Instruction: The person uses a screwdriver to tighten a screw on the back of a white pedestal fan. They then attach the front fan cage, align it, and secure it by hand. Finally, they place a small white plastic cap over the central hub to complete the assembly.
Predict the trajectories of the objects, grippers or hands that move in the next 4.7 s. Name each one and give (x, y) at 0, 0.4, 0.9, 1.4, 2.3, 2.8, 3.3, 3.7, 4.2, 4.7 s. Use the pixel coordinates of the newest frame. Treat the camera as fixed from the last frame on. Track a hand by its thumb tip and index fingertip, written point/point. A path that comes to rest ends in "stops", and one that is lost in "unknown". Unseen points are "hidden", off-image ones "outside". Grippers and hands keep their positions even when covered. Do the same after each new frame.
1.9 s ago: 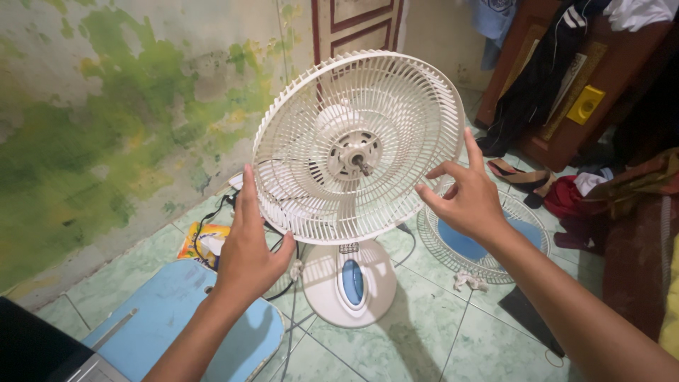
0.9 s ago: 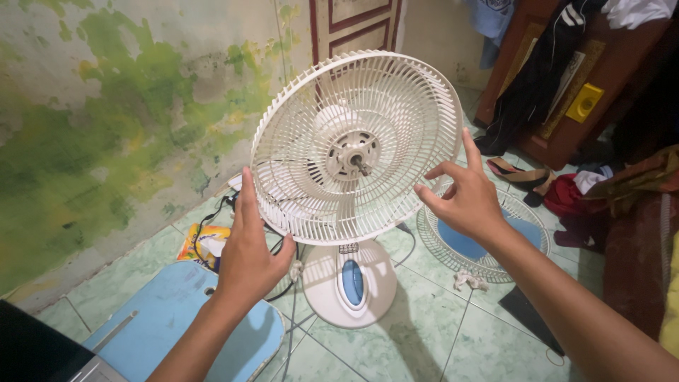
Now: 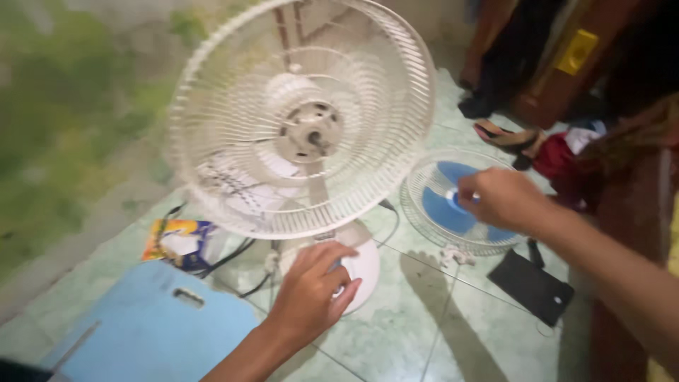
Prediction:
crumpled white tissue: (456, 256) (456, 256) (455, 270) (402, 188) (399, 170) (379, 184) (361, 197) (359, 199) (364, 197) (348, 189)
left hand: (355, 284)/(345, 283) (442, 288)/(444, 269) (441, 279)/(443, 272) (393, 185)/(380, 180) (297, 169)/(285, 142) (319, 161)/(313, 151) (323, 156)/(308, 161) (317, 162)/(310, 160) (312, 164)/(309, 147) (309, 159)/(309, 132)
right hand: (462, 205)/(465, 197) (477, 272)/(490, 270) (455, 287)/(454, 258) (373, 202)/(384, 168) (401, 162)/(404, 160) (381, 171)/(385, 167) (363, 185)/(366, 181) (366, 183)/(370, 181) (372, 183)/(373, 175) (358, 180)/(359, 173)

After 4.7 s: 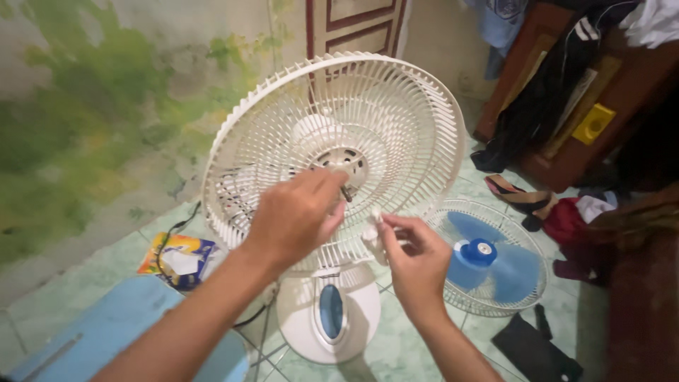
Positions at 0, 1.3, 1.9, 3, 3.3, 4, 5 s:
crumpled white tissue: (373, 236) (340, 138) (329, 97) (284, 213) (330, 232) (366, 190) (388, 176)
left hand: (340, 204)/(343, 179) (303, 219)/(296, 141) (293, 230)/(276, 152) (271, 257)/(253, 210) (295, 256)/(264, 185) (300, 258)/(285, 190) (300, 254)/(292, 192)
right hand: (383, 227)/(385, 219) (347, 138)/(345, 129) (330, 115)/(331, 97) (297, 243)/(290, 233) (343, 237)/(331, 229) (375, 199)/(374, 189) (396, 181)/(396, 173)

